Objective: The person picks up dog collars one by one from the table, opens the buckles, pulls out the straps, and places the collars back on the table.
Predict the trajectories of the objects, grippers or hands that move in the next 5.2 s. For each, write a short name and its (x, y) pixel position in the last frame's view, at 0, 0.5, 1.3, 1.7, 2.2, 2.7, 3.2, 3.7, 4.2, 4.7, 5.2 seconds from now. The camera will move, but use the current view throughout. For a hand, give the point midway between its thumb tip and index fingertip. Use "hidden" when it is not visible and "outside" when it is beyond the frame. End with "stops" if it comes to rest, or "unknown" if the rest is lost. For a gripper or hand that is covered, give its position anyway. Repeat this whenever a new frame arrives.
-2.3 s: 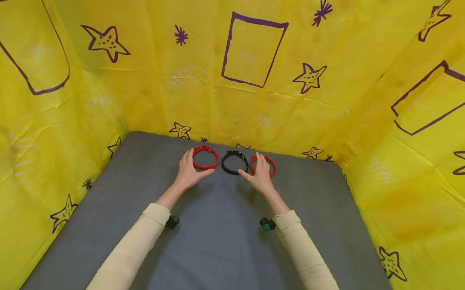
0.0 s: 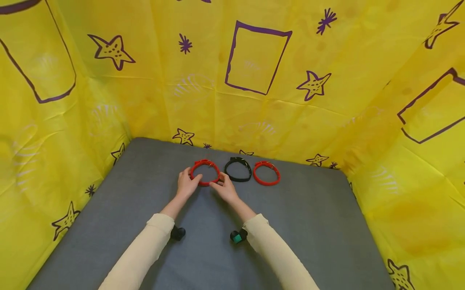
red dog collar: (206, 173) (210, 183) (223, 197) (226, 202) (231, 207) (233, 210) (234, 211) (234, 209) (234, 208) stops
left hand: (191, 172) (193, 183) (207, 200) (214, 205) (218, 212) (220, 215) (219, 217) (218, 213) (218, 205) stops
right hand: (212, 178) (221, 185) (235, 199) (236, 207) (239, 218) (240, 224) (242, 222) (245, 214) (244, 212) (245, 211) (245, 205)

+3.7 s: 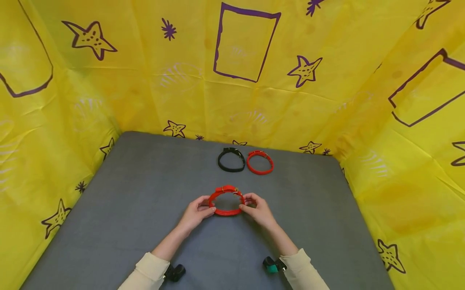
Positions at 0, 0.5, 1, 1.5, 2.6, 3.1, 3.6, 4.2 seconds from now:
left hand: (212, 205) (211, 197) (212, 196) (214, 195) (222, 193) (222, 195) stops
right hand: (238, 205) (237, 203) (238, 202) (238, 196) (237, 195) (229, 194) stops

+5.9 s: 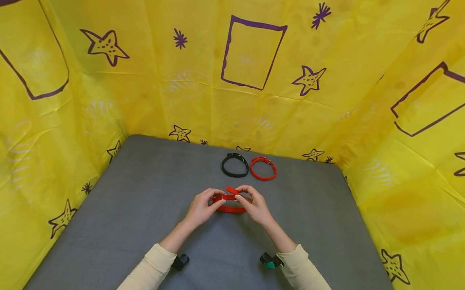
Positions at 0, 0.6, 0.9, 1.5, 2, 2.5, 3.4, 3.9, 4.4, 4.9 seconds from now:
right hand: (233, 195) (233, 198) (234, 197) (233, 198) (231, 199) (230, 199) (231, 200) (232, 202) stops

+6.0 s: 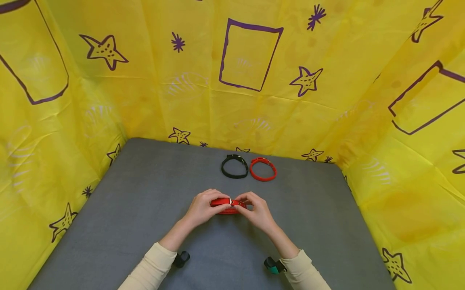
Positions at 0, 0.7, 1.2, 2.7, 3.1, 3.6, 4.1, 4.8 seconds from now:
left hand: (227, 205) (228, 206) (227, 205) (226, 204) (226, 204) (226, 204) (226, 204) (218, 201)
right hand: (232, 206) (230, 206) (233, 206) (231, 204) (231, 204) (232, 204) (231, 204) (241, 200)

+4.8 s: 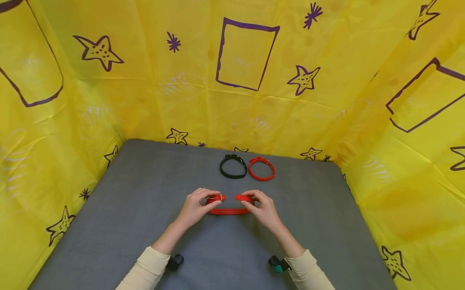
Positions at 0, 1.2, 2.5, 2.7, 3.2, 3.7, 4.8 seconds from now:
red dog collar: (230, 211) (234, 204) (235, 188) stops
left hand: (217, 201) (196, 184) (191, 176) (191, 176) (188, 177) (188, 182) (184, 183)
right hand: (239, 201) (268, 186) (276, 181) (276, 182) (278, 186) (281, 188) (279, 194)

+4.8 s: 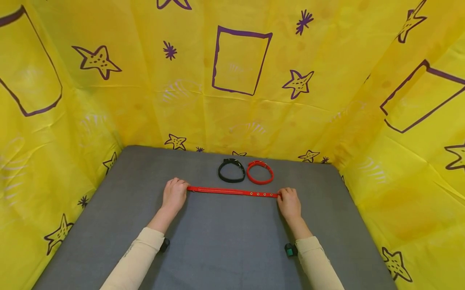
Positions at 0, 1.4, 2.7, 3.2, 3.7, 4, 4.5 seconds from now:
left hand: (182, 187) (188, 190) (215, 174) stops
right hand: (278, 196) (274, 194) (245, 181) (242, 179) stops

